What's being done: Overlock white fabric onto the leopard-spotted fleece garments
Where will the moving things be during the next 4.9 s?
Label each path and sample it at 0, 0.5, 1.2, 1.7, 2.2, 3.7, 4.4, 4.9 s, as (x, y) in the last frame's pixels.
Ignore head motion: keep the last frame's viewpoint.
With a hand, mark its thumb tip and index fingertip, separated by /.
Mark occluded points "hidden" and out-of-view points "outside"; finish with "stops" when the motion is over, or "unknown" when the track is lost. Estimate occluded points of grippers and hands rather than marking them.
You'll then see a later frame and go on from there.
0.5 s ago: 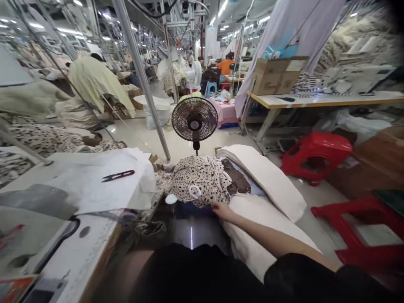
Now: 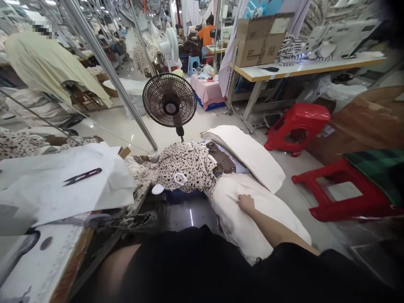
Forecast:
white fleece fabric piece: (252, 215) (208, 240) hidden hidden hidden hidden hidden hidden
right hand: (237, 201)/(239, 200) (166, 231)/(172, 226) outside unknown

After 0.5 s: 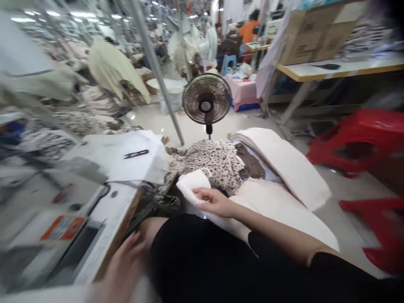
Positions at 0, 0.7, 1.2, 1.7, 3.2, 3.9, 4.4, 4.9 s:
white fleece fabric piece: (243, 215) outside hidden hidden outside outside outside outside
right hand: (199, 206)/(203, 204) (124, 276)/(126, 272) outside outside outside outside outside outside

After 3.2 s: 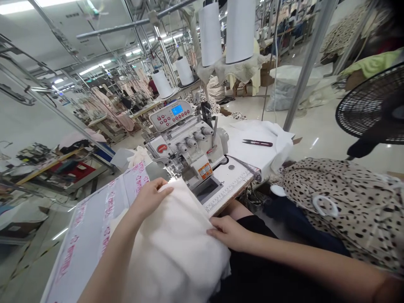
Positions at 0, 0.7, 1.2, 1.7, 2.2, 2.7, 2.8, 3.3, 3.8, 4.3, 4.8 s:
white fleece fabric piece: (174, 248) (173, 239) (174, 241) (172, 247) (173, 247) (175, 234) (175, 234) (173, 227) (170, 226) (163, 235) (177, 218)
left hand: (174, 186)/(168, 190) (174, 184)/(173, 189) (175, 183)/(173, 184) (182, 196)/(183, 184) (186, 189)/(182, 178) (171, 186)/(174, 188) (170, 183)/(172, 186) (161, 169)/(164, 168) (153, 163)/(149, 158) (119, 249)/(115, 240) (147, 235)/(131, 226)
right hand: (209, 232)/(216, 237) (202, 243)/(217, 242) (203, 240)/(216, 244) (203, 241)/(218, 244) (203, 226)/(219, 228) (217, 235)/(228, 233) (214, 230)/(227, 230) (199, 208)/(209, 211) (188, 194)/(194, 193) (210, 278)/(197, 268) (224, 292)/(226, 296)

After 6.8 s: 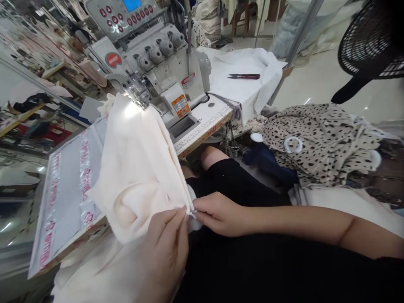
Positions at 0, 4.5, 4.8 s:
white fleece fabric piece: (139, 173) (143, 153) (129, 142)
left hand: (182, 221)/(186, 208) (113, 153)/(110, 156) (103, 131)/(96, 136)
right hand: (193, 215)/(202, 222) (193, 171)/(191, 166) (181, 145)/(178, 146)

